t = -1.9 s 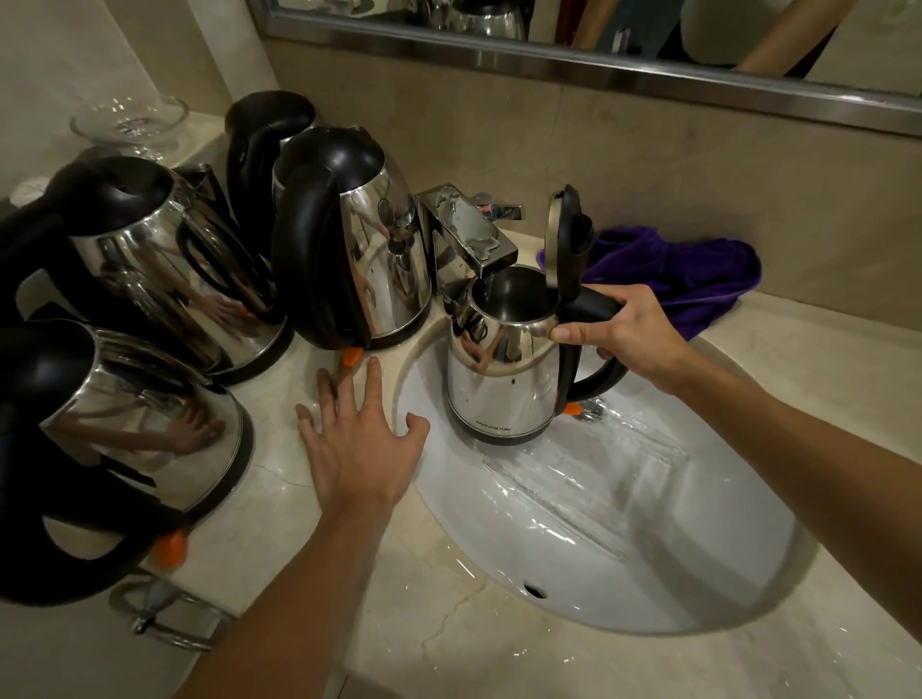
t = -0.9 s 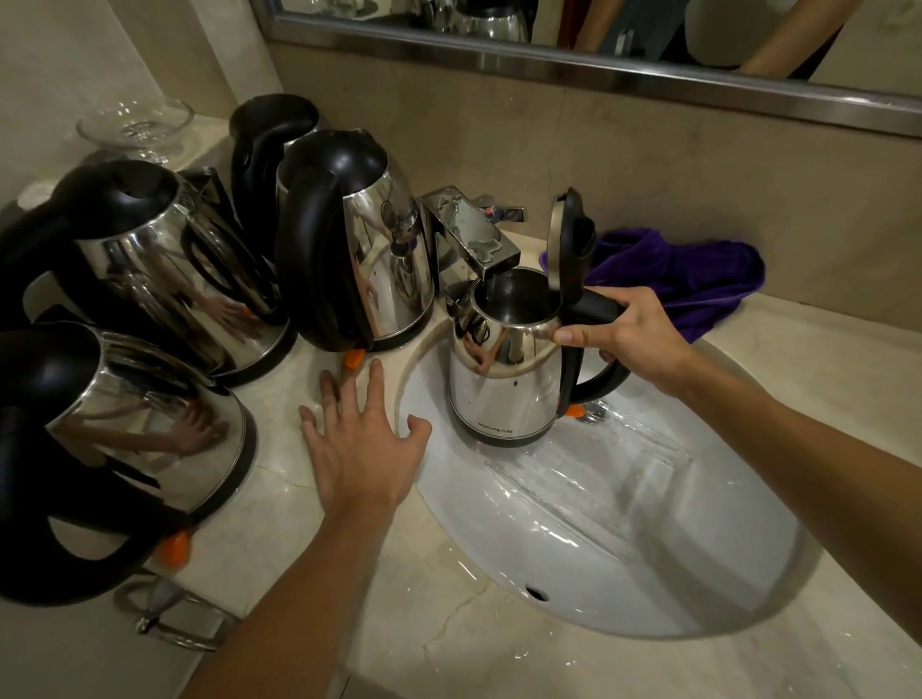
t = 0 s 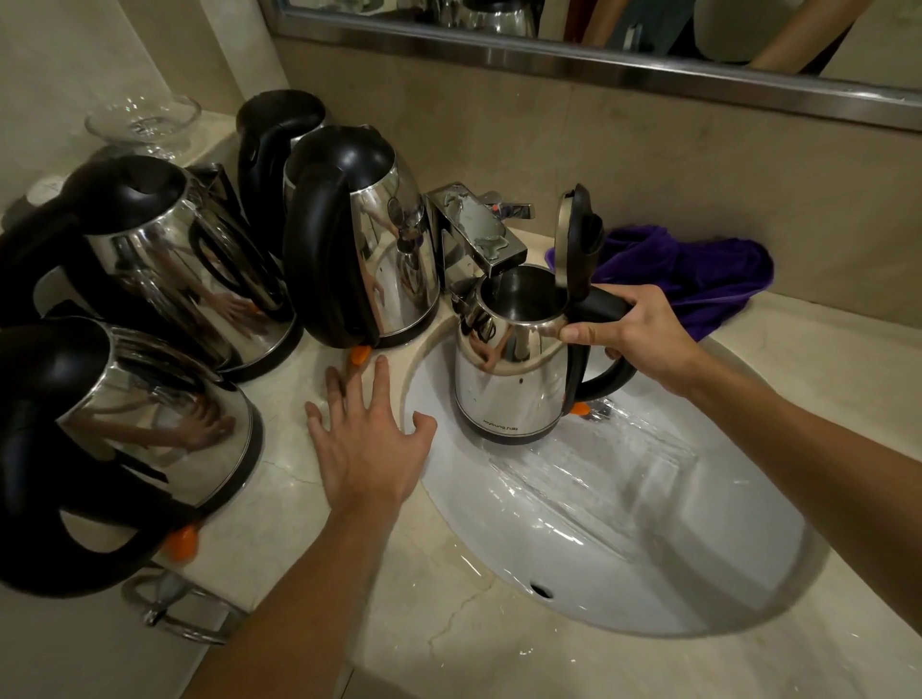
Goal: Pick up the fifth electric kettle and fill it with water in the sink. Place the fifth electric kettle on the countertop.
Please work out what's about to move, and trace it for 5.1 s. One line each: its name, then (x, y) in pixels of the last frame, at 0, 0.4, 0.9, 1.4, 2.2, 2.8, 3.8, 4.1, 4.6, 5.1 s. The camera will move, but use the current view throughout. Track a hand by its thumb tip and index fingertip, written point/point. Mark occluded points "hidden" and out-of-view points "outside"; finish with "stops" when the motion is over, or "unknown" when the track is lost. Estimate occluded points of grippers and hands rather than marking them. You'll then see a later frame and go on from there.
left hand: (420, 403)/(375, 347) (421, 404)/(375, 348) (420, 404)/(374, 348) (419, 404)/(373, 349) (420, 402)/(374, 346) (421, 403)/(375, 348) (422, 408)/(379, 352) (452, 352)/(446, 280) (529, 191)/(540, 175) (533, 160)/(524, 180)

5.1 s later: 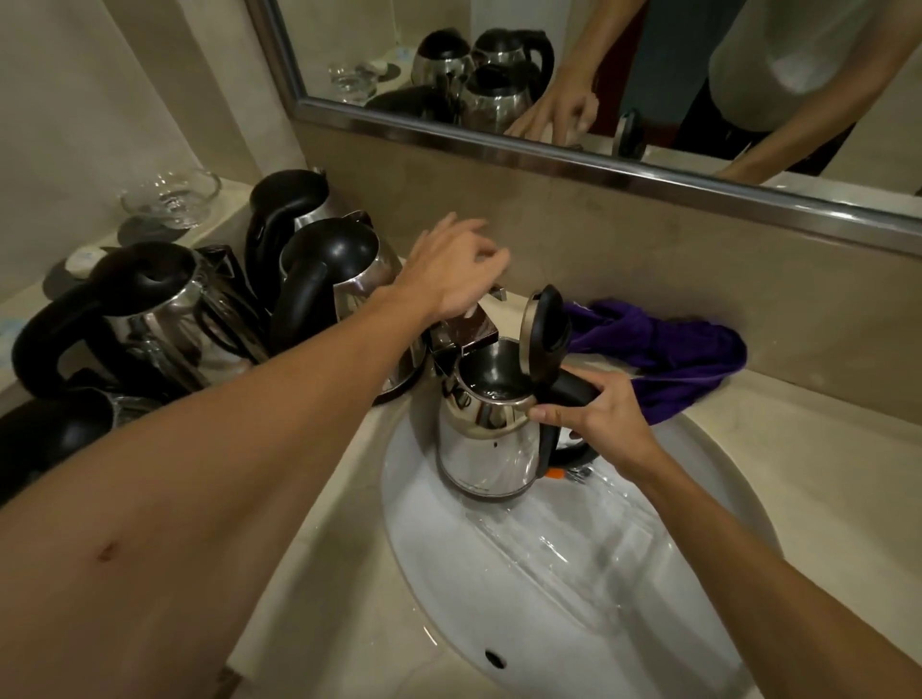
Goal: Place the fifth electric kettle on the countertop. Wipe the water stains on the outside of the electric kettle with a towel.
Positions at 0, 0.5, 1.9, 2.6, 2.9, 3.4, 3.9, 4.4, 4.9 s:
steel electric kettle with black lid and handle: (498, 418) (563, 433) (266, 555) (207, 570) (192, 569) (205, 562) stops
purple towel: (661, 350) (661, 350) (661, 350) (661, 350) (661, 350) (661, 350) (648, 360) (643, 373) (564, 407)
left hand: (507, 251)/(503, 262) (616, 331)/(582, 271) (232, 443)/(276, 426) (232, 504)/(217, 431) (216, 530)/(220, 433) (309, 414)/(327, 327) (659, 375)/(643, 325) (617, 329)/(620, 315) (542, 318)/(531, 287)
right hand: (532, 411)/(532, 384) (589, 436)/(618, 390) (295, 575)/(348, 477) (213, 615)/(306, 492) (162, 638)/(303, 484) (347, 567)/(427, 462) (655, 387)/(667, 348) (638, 345)/(661, 347) (704, 282)/(604, 324)

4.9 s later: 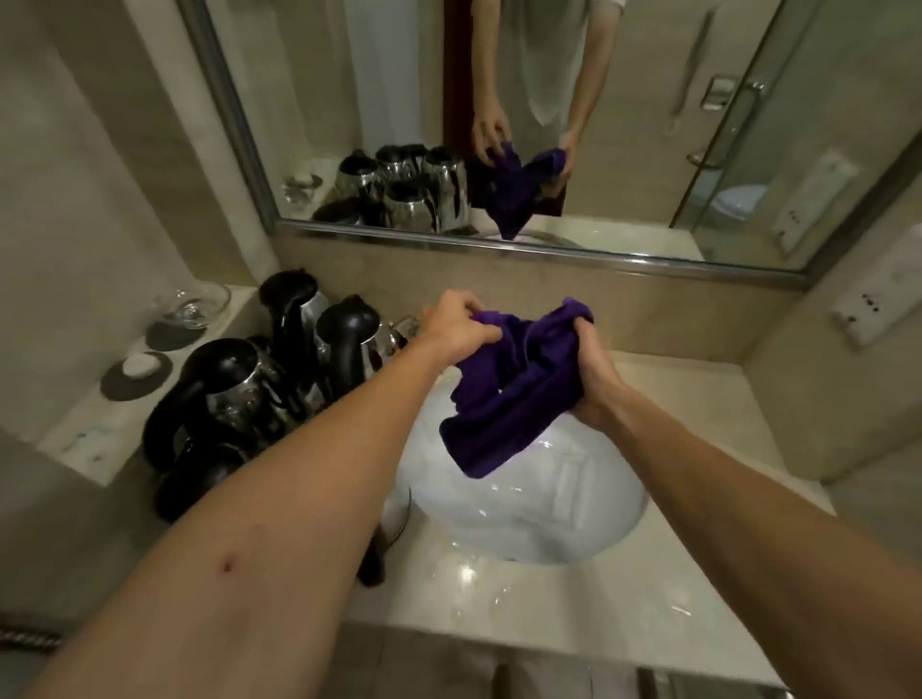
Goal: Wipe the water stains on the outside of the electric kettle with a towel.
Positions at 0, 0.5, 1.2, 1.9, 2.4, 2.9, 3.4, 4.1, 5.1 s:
steel electric kettle with black lid and handle: (388, 519) (388, 519) (388, 519) (388, 519) (388, 519) (388, 519) (388, 519) (388, 519) (372, 479)
purple towel: (516, 382) (462, 472) (408, 462) (423, 491) (425, 488) (436, 503) (386, 464) (321, 558) (361, 538)
left hand: (502, 335)/(492, 322) (385, 398)/(370, 376) (380, 451)/(353, 403) (379, 454)/(351, 404) (382, 448)/(350, 399) (373, 436)/(340, 394) (391, 386)/(365, 352) (296, 516)/(272, 494) (308, 506)/(303, 495)
right hand: (565, 307)/(527, 333) (473, 445)/(470, 441) (395, 428)/(386, 423) (404, 488)/(399, 492) (410, 482)/(403, 479) (436, 476)/(433, 482) (405, 365)/(364, 401) (322, 463)/(315, 482) (345, 458)/(387, 408)

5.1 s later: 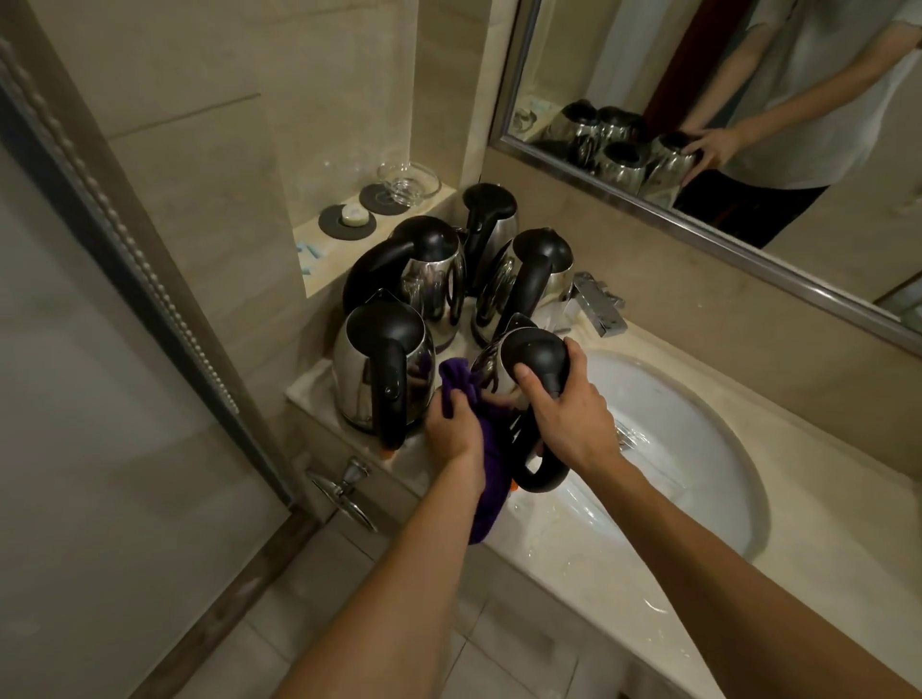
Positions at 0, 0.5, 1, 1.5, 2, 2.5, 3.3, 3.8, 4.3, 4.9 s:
purple towel: (483, 444) (481, 447) (479, 443) (477, 435) (478, 445) (476, 429) (426, 446) (405, 401) (393, 433) (396, 413)
left hand: (457, 392)/(448, 383) (458, 387)/(456, 380) (454, 376)/(458, 373) (451, 365)/(449, 362) (459, 378)/(454, 377) (484, 346)/(491, 352) (429, 372)/(377, 290) (385, 393)/(383, 303) (379, 401)/(388, 302) (380, 400)/(390, 304)
right hand: (518, 364)/(562, 340) (513, 364)/(560, 339) (518, 360)/(565, 336) (511, 356)/(560, 337) (508, 357)/(557, 339) (527, 368)/(521, 350) (443, 407)/(462, 393) (413, 377)/(453, 350) (417, 401)/(419, 397) (418, 379)/(422, 365)

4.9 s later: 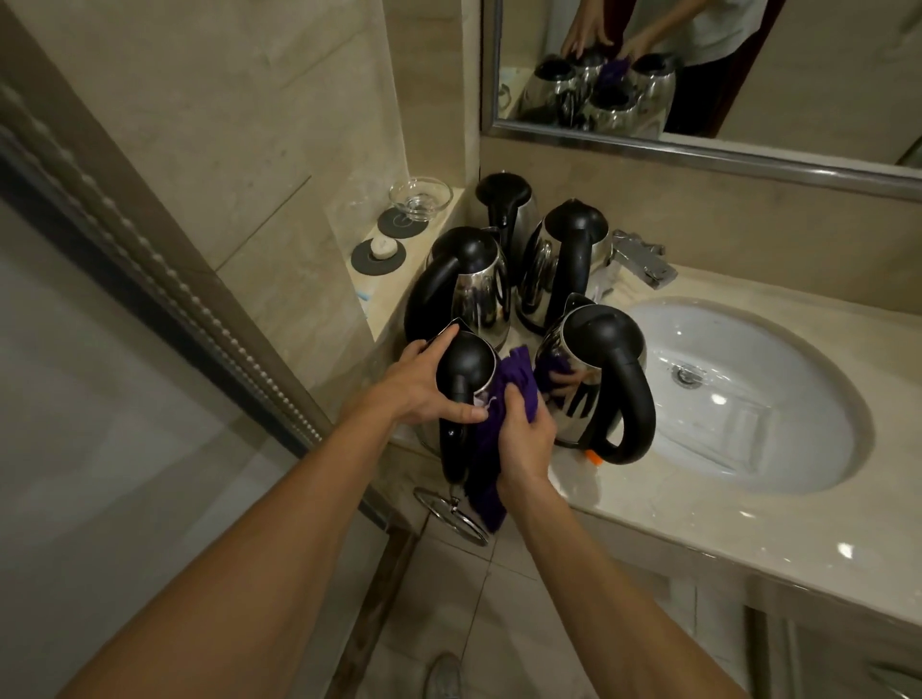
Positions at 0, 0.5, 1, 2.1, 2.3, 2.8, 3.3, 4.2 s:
purple towel: (497, 424) (495, 404) (498, 444) (504, 435) (503, 457) (533, 437) (443, 422) (429, 412)
left hand: (483, 418)/(454, 323) (483, 416)/(450, 320) (489, 416)/(451, 320) (490, 414)/(434, 323) (490, 412)/(433, 322) (495, 373)/(438, 327) (435, 313)/(431, 319) (424, 361)/(411, 355)
right hand: (508, 387)/(505, 372) (502, 372)/(505, 348) (514, 406)/(507, 398) (511, 405)/(504, 392) (514, 432)/(505, 432) (547, 385)/(533, 394) (450, 345)/(431, 346) (448, 382)/(501, 336)

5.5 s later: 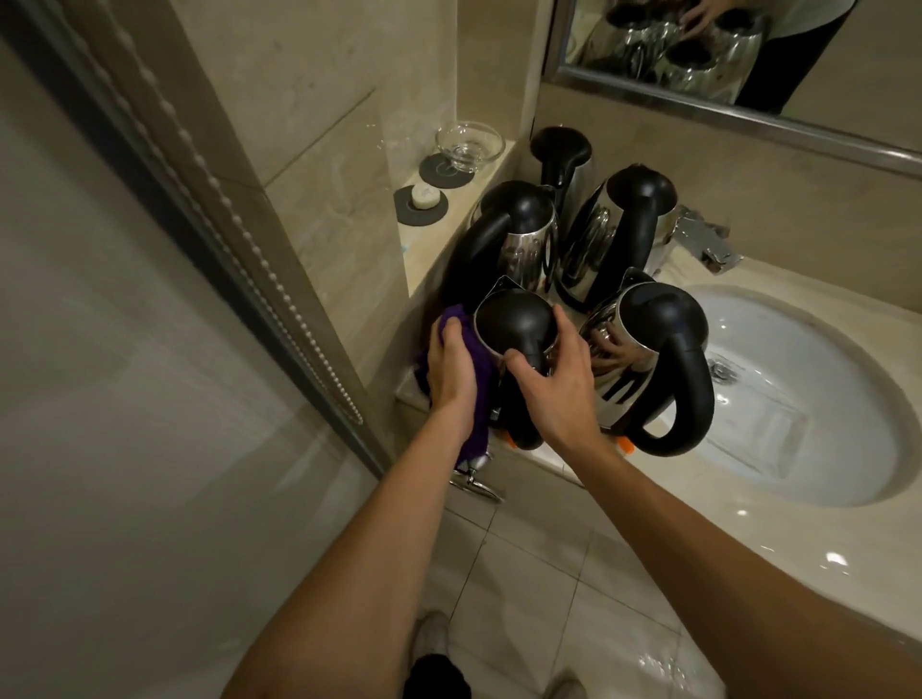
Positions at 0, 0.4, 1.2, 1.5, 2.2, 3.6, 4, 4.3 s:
purple towel: (471, 386) (474, 384) (475, 372) (480, 359) (629, 213) (524, 300) (516, 301) (512, 297)
left hand: (461, 317)/(461, 308) (460, 313)/(458, 318) (464, 314)/(456, 313) (472, 309)/(469, 296) outside/(759, 22) (538, 232)/(507, 191) stops
right hand: (507, 350)/(558, 302) (508, 349)/(559, 302) (508, 349)/(559, 300) (507, 347)/(555, 300) (736, 43)/(667, 65) (566, 246)/(557, 262) (567, 229)/(556, 256) (559, 219)/(548, 254)

